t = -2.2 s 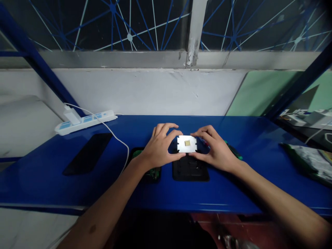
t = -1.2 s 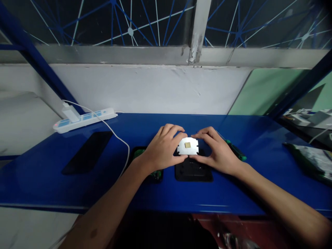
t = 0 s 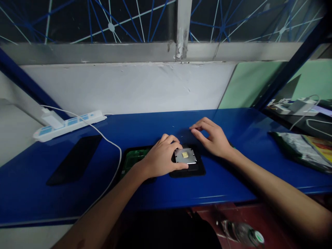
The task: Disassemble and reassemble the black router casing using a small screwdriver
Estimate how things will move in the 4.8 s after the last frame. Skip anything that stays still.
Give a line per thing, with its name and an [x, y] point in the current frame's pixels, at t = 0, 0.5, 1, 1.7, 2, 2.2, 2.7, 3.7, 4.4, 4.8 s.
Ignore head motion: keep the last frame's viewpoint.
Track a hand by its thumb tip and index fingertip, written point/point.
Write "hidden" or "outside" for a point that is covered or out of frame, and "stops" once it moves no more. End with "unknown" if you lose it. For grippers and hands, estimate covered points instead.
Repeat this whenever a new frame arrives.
small screwdriver with clear and red handle: [192, 130] [192, 130] [194, 129] [201, 120] [193, 127] [192, 127] [192, 127] [203, 129] stops
left hand: [187, 167]/[183, 153] [188, 165]/[184, 153] [186, 165]/[185, 152] [173, 136]/[174, 137] [164, 128]/[167, 132] [166, 129]/[168, 134] [168, 131]/[169, 135] [184, 150]/[188, 149] [184, 150]/[188, 149] [190, 152]/[185, 152]
right hand: [193, 131]/[190, 131] [194, 129]/[191, 128] [194, 133]/[193, 130] [203, 122]/[209, 107] [197, 126]/[200, 118] [197, 127]/[199, 118] [195, 127]/[199, 119] [208, 120]/[206, 115] stops

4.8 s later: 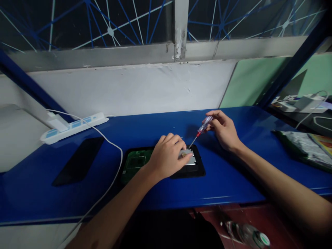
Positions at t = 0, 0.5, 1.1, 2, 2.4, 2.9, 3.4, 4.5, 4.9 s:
small screwdriver with clear and red handle: [201, 130] [199, 131] [199, 130] [201, 130] [201, 130] [198, 131] [198, 130] [194, 132] [194, 131]
left hand: [189, 153]/[184, 152] [185, 149]/[184, 152] [184, 148]/[184, 151] [184, 150]/[186, 151] [185, 153]/[188, 154] [181, 147]/[185, 147] [181, 181]/[179, 147] stops
right hand: [208, 120]/[208, 116] [206, 121]/[206, 117] [207, 122]/[208, 117] [204, 122]/[205, 114] [203, 124]/[203, 114] [203, 128]/[199, 114] [197, 130]/[195, 115] [198, 129]/[198, 113] [198, 129]/[196, 112]

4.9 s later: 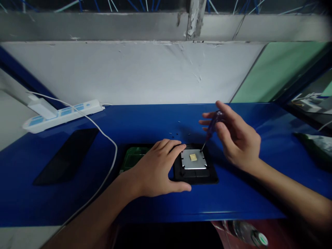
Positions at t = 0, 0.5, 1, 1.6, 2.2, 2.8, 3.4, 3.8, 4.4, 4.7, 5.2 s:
small screwdriver with clear and red handle: [211, 129] [216, 129] [213, 129] [212, 129] [211, 131] [212, 129] [211, 131] [213, 130] [211, 130] [210, 132] [204, 124]
right hand: [217, 127]/[217, 104] [209, 133]/[214, 111] [219, 126]/[224, 102] [210, 129]/[214, 108] [225, 127]/[216, 106] [221, 126]/[218, 102] [217, 135]/[213, 108] [209, 133]/[212, 113] [215, 125]/[213, 103] [213, 127]/[210, 105] [208, 125]/[214, 114]

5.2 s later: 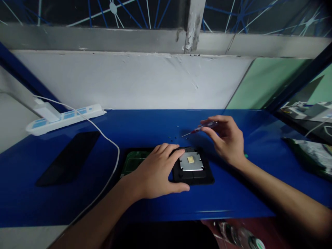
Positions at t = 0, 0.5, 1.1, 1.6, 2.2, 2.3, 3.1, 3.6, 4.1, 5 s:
small screwdriver with clear and red handle: [201, 129] [195, 131] [205, 127] [212, 136] [209, 137] [209, 138] [210, 140] [211, 141] [212, 145] [212, 144]
left hand: [189, 190]/[186, 152] [190, 191]/[186, 152] [185, 186]/[185, 150] [195, 185]/[195, 163] [201, 188]/[201, 171] [201, 189]/[201, 171] [199, 186]/[201, 169] stops
right hand: [204, 130]/[210, 120] [198, 132]/[203, 126] [210, 123]/[215, 113] [212, 127]/[212, 118] [210, 129]/[209, 121] [210, 129]/[209, 121] [211, 130]/[210, 121] [213, 136]/[211, 124] [212, 145]/[211, 122] [210, 145]/[210, 125]

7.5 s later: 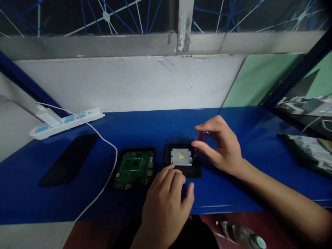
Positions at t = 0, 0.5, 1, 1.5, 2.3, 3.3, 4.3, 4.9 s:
left hand: [187, 181]/[187, 186] [189, 181]/[189, 179] [191, 183]/[192, 169] stops
right hand: [195, 144]/[195, 126] [195, 144]/[192, 128] [204, 140]/[194, 119] [195, 145]/[195, 131] [206, 141]/[193, 126] [192, 147]/[192, 130] [193, 147]/[192, 132] [196, 141]/[196, 129]

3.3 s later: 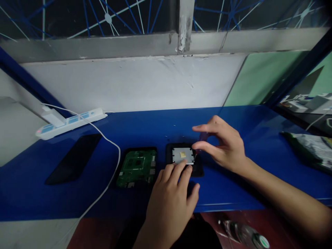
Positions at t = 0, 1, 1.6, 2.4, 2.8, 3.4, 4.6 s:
small screwdriver with clear and red handle: [201, 140] [199, 140] [202, 142] [185, 132] [187, 132] [193, 135] [190, 138]
left hand: [193, 182]/[193, 168] [193, 182]/[193, 168] [191, 181]/[193, 167] [188, 179]/[185, 163] [187, 178]/[180, 161] stops
right hand: [194, 146]/[194, 130] [195, 146]/[193, 131] [198, 140]/[198, 129] [189, 132]/[197, 126] [192, 131]/[199, 124] [199, 127]/[202, 120] [195, 132]/[199, 124]

